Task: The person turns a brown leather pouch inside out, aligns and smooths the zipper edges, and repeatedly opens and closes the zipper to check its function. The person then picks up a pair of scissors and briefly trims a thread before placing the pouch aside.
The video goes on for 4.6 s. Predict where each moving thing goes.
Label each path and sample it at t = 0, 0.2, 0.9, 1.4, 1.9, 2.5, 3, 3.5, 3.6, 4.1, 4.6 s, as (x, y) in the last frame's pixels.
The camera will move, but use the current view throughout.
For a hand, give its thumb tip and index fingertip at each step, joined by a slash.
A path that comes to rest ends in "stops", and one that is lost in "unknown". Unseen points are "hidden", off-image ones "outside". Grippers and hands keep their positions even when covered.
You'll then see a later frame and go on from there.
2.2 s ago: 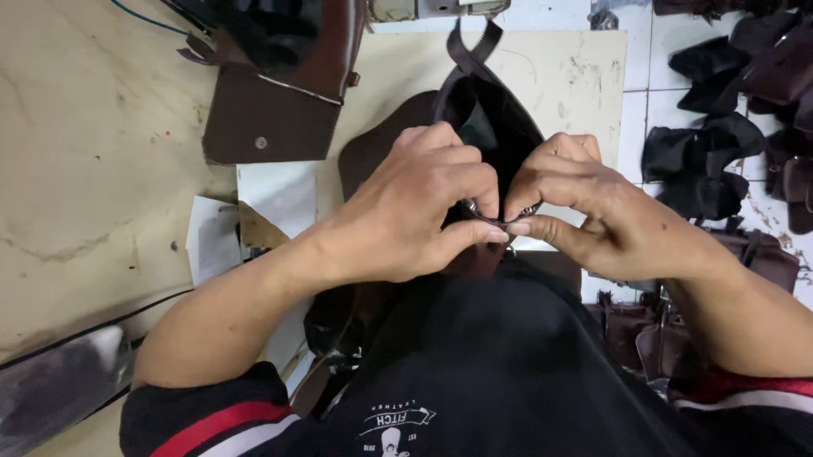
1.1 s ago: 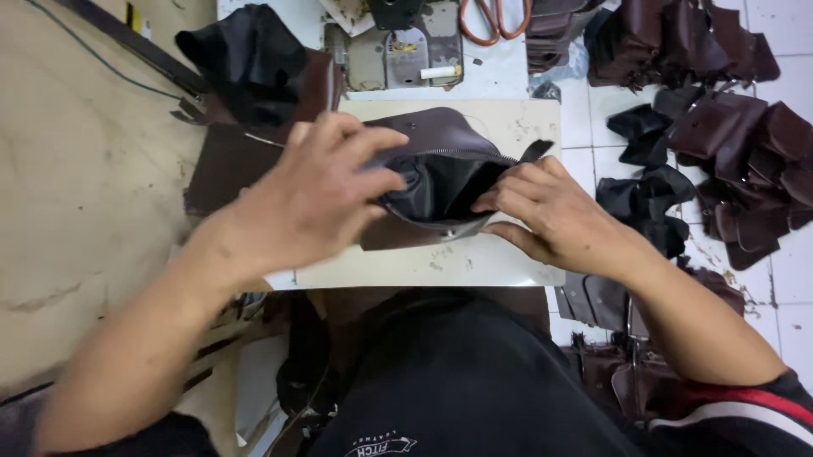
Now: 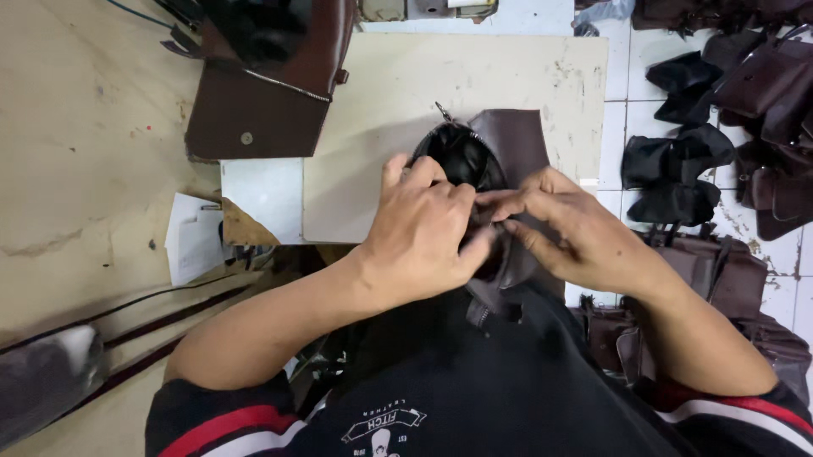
brown leather zipper pouch with black lining: (489, 203) (487, 204) (478, 203) (472, 203) (463, 206) (436, 208) (433, 195) (471, 162) (466, 158) (437, 135) (445, 136)
left hand: (492, 230)/(455, 222) (458, 219)/(443, 227) (456, 201)/(455, 192) (451, 208)/(431, 222) (434, 207)/(403, 234) (412, 255)/(414, 256) (440, 236)/(453, 229) (482, 142)/(480, 125) (473, 144)/(465, 128) (446, 143)/(449, 130) (440, 120)/(399, 118)
right hand: (515, 233)/(493, 208) (530, 213)/(507, 202) (476, 222)/(473, 188) (474, 212)/(468, 180) (478, 210)/(455, 195) (473, 248)/(467, 242) (466, 244)/(451, 234) (485, 99)/(480, 109) (492, 101)/(470, 97) (477, 155)/(488, 122) (481, 154)/(481, 127)

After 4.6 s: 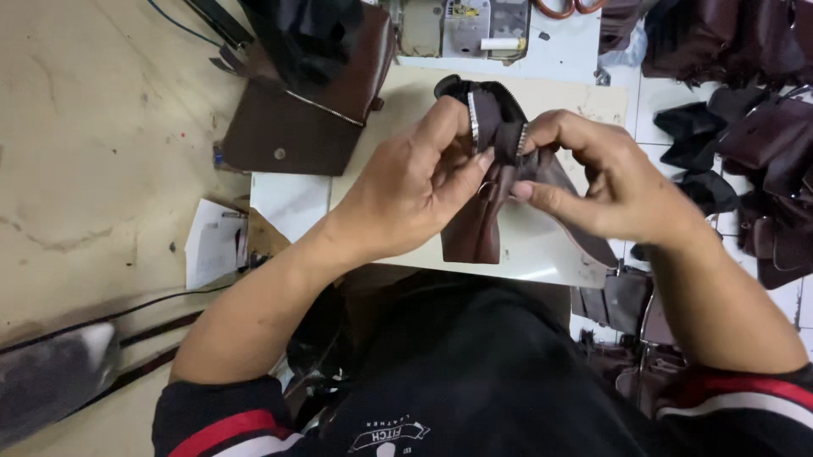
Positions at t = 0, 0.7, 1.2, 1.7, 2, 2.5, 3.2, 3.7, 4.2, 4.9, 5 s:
brown leather zipper pouch with black lining: (489, 175) (504, 181) (523, 190) (525, 199) (514, 212) (518, 205) (513, 200) (510, 194) (499, 182) (491, 174) (492, 174)
left hand: (489, 162)/(453, 157) (495, 168)/(488, 156) (498, 186)/(504, 174) (502, 241)/(476, 231) (496, 243)/(465, 232) (524, 212)/(503, 197) (513, 236)/(487, 234) (510, 178)/(501, 182) (482, 170)/(446, 153) (467, 161)/(457, 158) (471, 161)/(459, 158)
right hand: (518, 194)/(521, 169) (526, 192)/(533, 200) (558, 180)/(557, 141) (565, 217)/(523, 217) (529, 238)/(509, 223) (536, 212)/(538, 208) (549, 229)/(558, 210) (524, 185)/(532, 198) (511, 165)/(519, 186) (517, 165)/(501, 164) (515, 161)/(509, 166)

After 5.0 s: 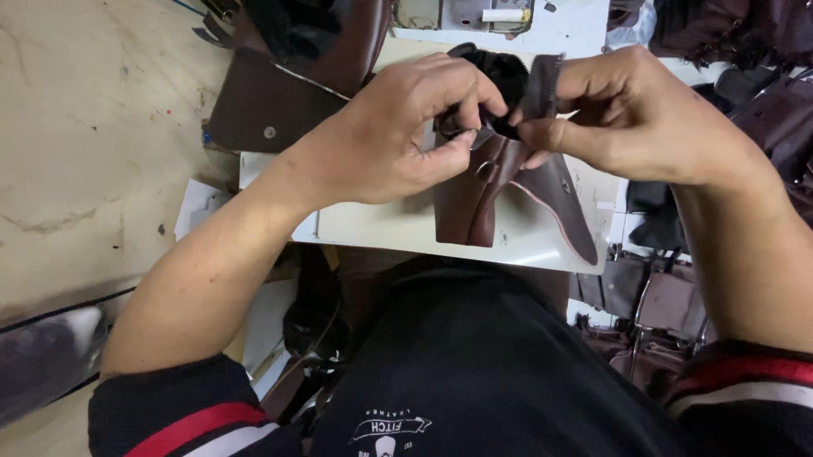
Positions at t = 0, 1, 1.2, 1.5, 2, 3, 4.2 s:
brown leather zipper pouch with black lining: (493, 152) (499, 156) (495, 161) (488, 164) (494, 167) stops
left hand: (470, 139)/(457, 134) (501, 186)/(483, 171) (493, 209)/(491, 180) (487, 224)/(475, 204) (494, 223)/(484, 213) (490, 215)/(478, 206) (488, 211)/(481, 203)
right hand: (518, 138)/(512, 144) (519, 188)/(519, 183) (518, 187)/(513, 195) (515, 203)/(519, 215) (520, 208)/(537, 220) (512, 212)/(505, 218) (513, 220)/(516, 226)

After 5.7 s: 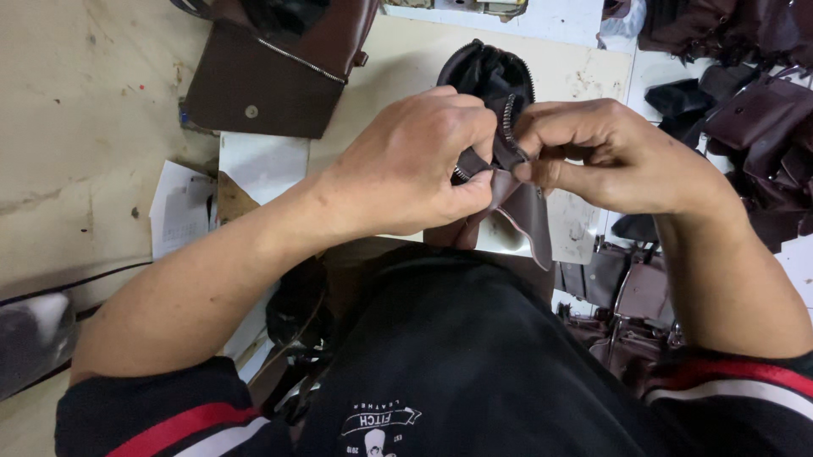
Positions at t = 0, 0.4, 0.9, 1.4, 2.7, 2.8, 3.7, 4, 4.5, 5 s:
brown leather zipper pouch with black lining: (493, 152) (496, 153) (492, 152) (492, 155) (501, 142) (503, 141) (508, 143) (517, 142) (491, 159) (503, 160)
left hand: (488, 179)/(470, 169) (494, 185)/(480, 173) (485, 178)/(473, 172) (490, 186)/(477, 172) (493, 206)/(485, 165) (493, 202)/(486, 168) (498, 164)/(493, 157) (516, 175)/(504, 170) (495, 194)/(493, 187) (501, 187)/(489, 183)
right hand: (522, 175)/(527, 184) (512, 210)/(502, 201) (517, 176)/(530, 174) (521, 192)/(514, 178) (519, 185)/(521, 178) (527, 182)/(517, 160) (537, 185)/(550, 166) (551, 190)/(562, 171) (538, 205)/(533, 192) (561, 194)/(559, 190)

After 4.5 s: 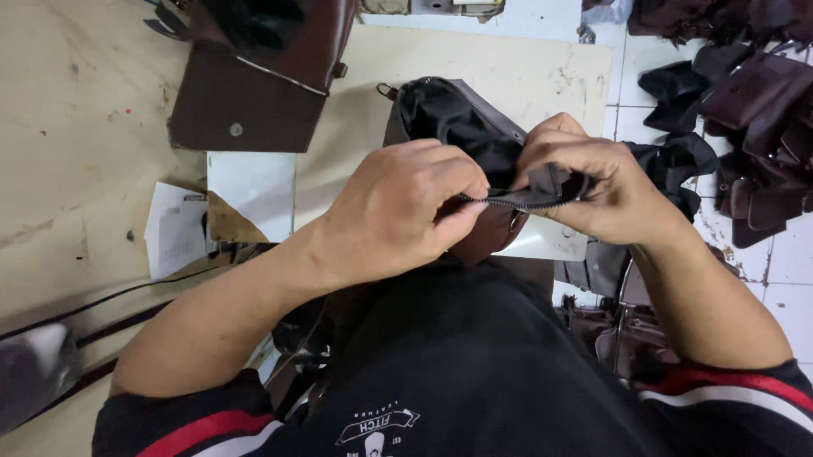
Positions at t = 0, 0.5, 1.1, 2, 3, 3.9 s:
brown leather zipper pouch with black lining: (470, 168) (482, 167) (488, 166) (492, 161) (503, 156) (509, 147)
left hand: (476, 202)/(472, 196) (482, 195)/(468, 192) (491, 199)/(481, 187) (497, 185)/(483, 179) (490, 181)/(480, 170) (483, 183)/(479, 172)
right hand: (520, 211)/(515, 198) (543, 198)/(541, 194) (523, 210)/(527, 196) (532, 197)/(518, 175) (534, 194)/(537, 180) (532, 197)/(532, 183)

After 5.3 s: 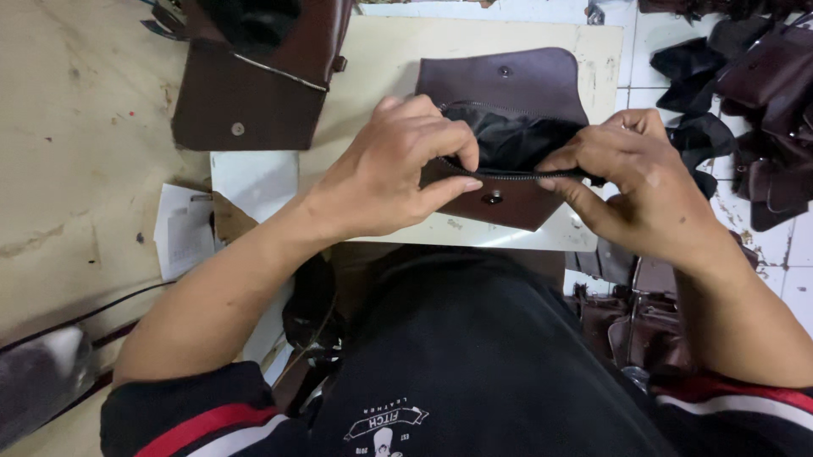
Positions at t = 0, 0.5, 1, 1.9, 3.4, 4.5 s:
brown leather zipper pouch with black lining: (502, 142) (503, 139) (506, 141) (493, 138) (494, 140) (471, 138)
left hand: (477, 189)/(462, 173) (488, 186)/(489, 183) (493, 183)/(492, 185) (485, 185)/(487, 183) (462, 187)/(461, 184) (445, 174)/(441, 185)
right hand: (542, 186)/(542, 174) (540, 185)/(542, 178) (539, 179)/(541, 177) (544, 187)/(526, 172) (531, 169)/(525, 171) (469, 182)/(477, 179)

